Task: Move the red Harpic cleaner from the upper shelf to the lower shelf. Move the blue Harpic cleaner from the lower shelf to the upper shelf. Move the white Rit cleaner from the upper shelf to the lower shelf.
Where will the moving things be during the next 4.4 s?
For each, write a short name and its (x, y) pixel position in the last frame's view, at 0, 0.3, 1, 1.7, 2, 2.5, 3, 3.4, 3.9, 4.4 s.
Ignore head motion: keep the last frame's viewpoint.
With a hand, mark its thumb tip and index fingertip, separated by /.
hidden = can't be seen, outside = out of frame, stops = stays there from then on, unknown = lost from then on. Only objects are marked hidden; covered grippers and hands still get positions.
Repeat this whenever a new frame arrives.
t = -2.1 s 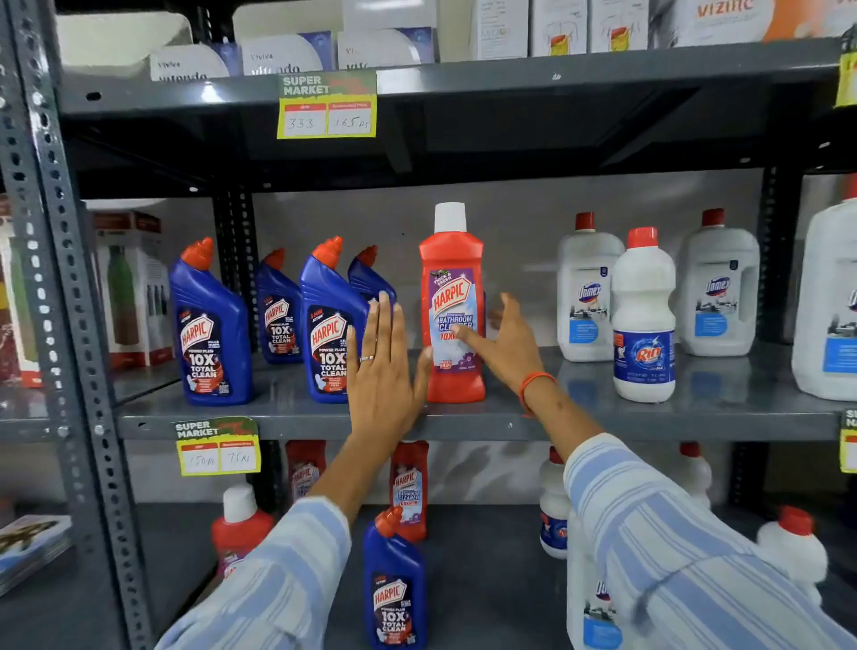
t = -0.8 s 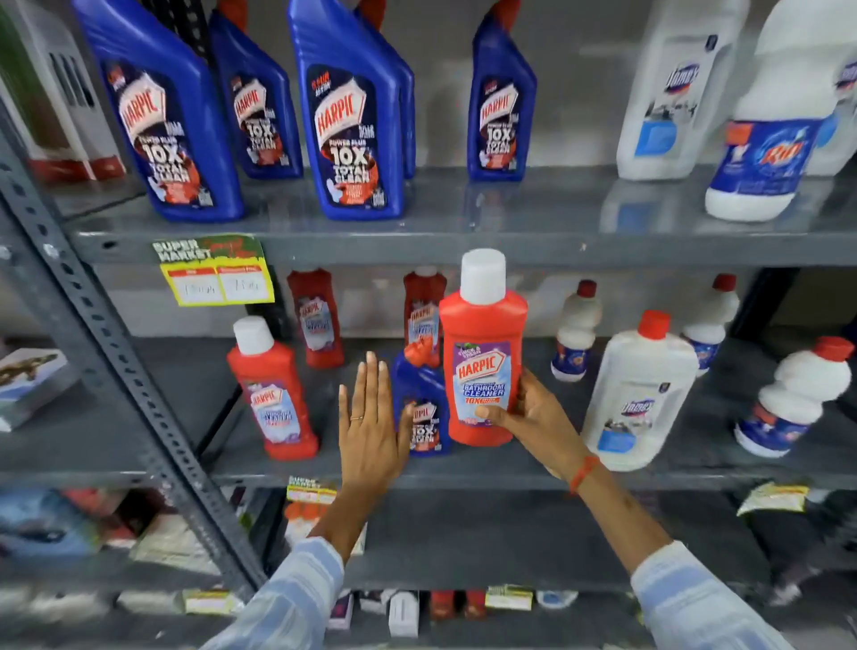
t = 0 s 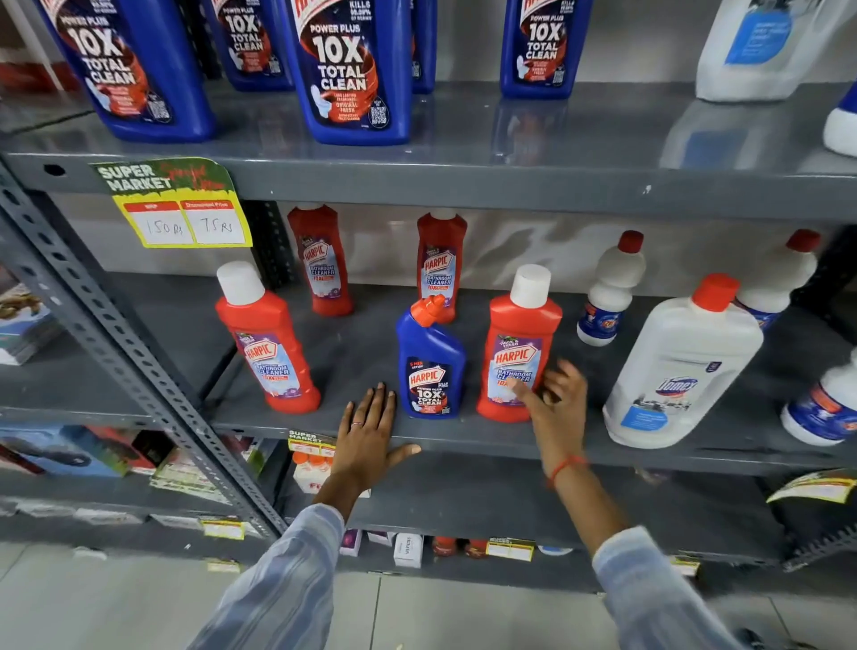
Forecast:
blue Harpic toilet cleaner bottle: (430, 365) (430, 365) (444, 365) outside outside outside outside outside outside (557, 0)
white Rit bottle with red cap: (844, 123) (844, 123) (844, 123) (844, 123) (844, 123) (844, 123) (844, 123) (844, 123) (844, 123) outside
left hand: (419, 434)/(384, 405) (421, 441)/(388, 392) (407, 438)/(396, 386) (514, 197)/(476, 122) (541, 205)/(472, 123) (569, 197)/(501, 103) (741, 174)/(656, 86) (646, 197)/(518, 122) (657, 192)/(546, 107) (848, 155)/(780, 105)
right hand: (507, 390)/(535, 375) (428, 411)/(459, 379) (438, 407)/(463, 370) (671, 137)/(698, 62) (617, 69)/(639, 16) (660, 34)/outside outside (591, 119)/(603, 60) (622, 101)/(631, 42) outside

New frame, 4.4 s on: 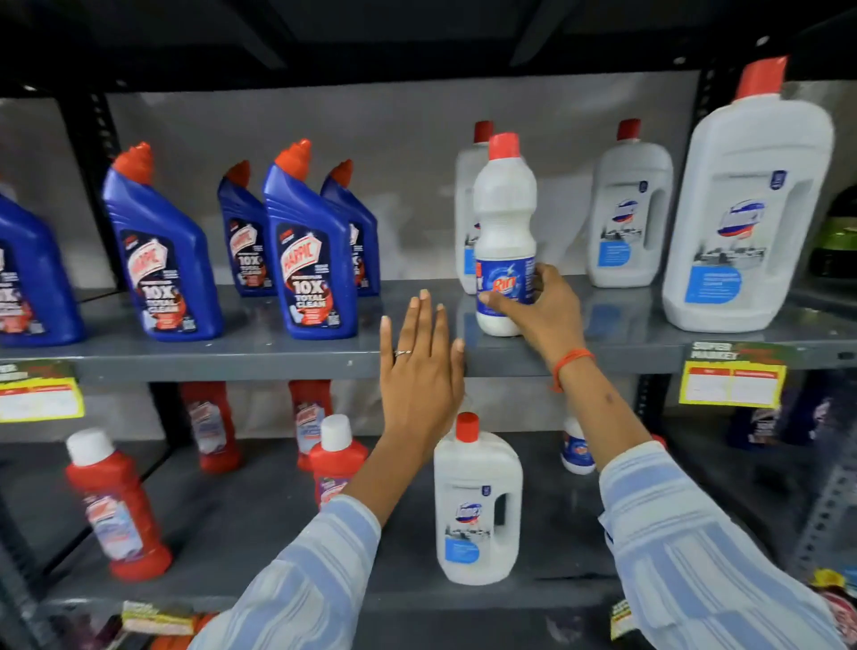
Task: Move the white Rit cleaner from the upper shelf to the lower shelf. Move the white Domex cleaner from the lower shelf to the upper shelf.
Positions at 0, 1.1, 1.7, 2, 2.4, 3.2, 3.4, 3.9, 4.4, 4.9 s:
white Rit bottle with red cap: (505, 237) (562, 498) (551, 506) stops
large white Domex cleaner bottle: (477, 504) (477, 504) (473, 493) (474, 491) (499, 495) (548, 218) (527, 221) (511, 219) (510, 218) (508, 241)
left hand: (457, 338)/(434, 309) (471, 608)/(418, 548) (454, 605)/(420, 572) (446, 602)/(424, 539) (410, 500)/(408, 476) (459, 359)/(433, 322) (460, 355)/(434, 320) (460, 354)/(434, 317) (460, 355)/(434, 314) (460, 374)/(434, 329)
right hand: (483, 296)/(521, 274) (535, 544)/(571, 518) (446, 540)/(496, 504) (430, 516)/(484, 493) (445, 532)/(519, 485) (476, 229)/(574, 194) (463, 228)/(549, 194) (458, 230)/(541, 191) (461, 228)/(540, 187) (486, 293)/(536, 268)

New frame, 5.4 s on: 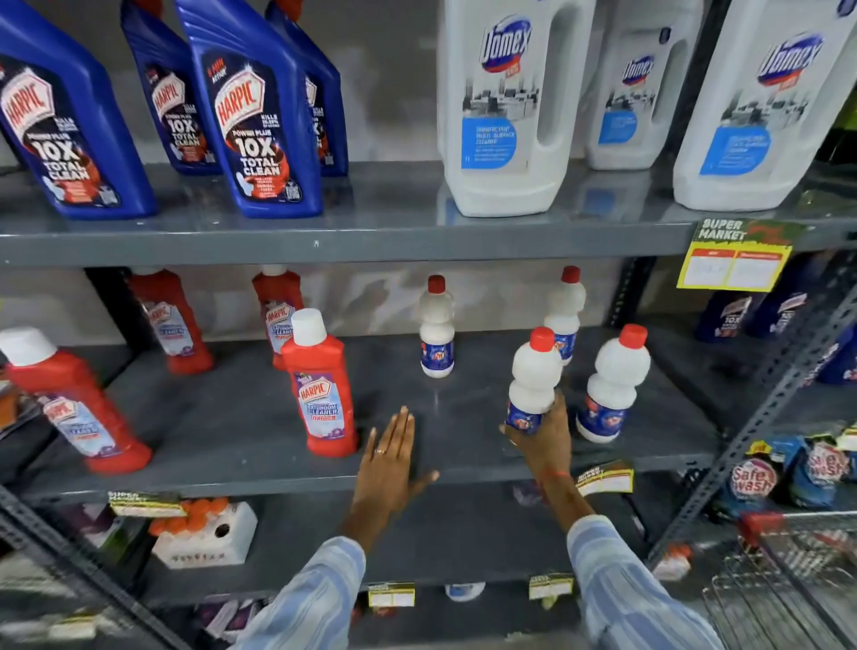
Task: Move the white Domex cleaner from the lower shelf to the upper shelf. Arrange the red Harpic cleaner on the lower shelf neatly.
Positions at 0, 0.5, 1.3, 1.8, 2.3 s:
red Harpic bathroom cleaner bottle: (319, 389) (319, 389) (319, 389) (319, 389) (277, 393)
white Rit bottle with red cap: (533, 383) (462, 396) (451, 397) (443, 395) (443, 395)
left hand: (434, 472)/(402, 436) (426, 474)/(398, 438) (424, 478)/(402, 424) (320, 447)/(279, 406) (242, 496)/(221, 467)
right hand: (501, 425)/(547, 388) (450, 453)/(472, 411) (438, 443)/(476, 396) (331, 421)/(353, 387) (263, 463)/(289, 422)

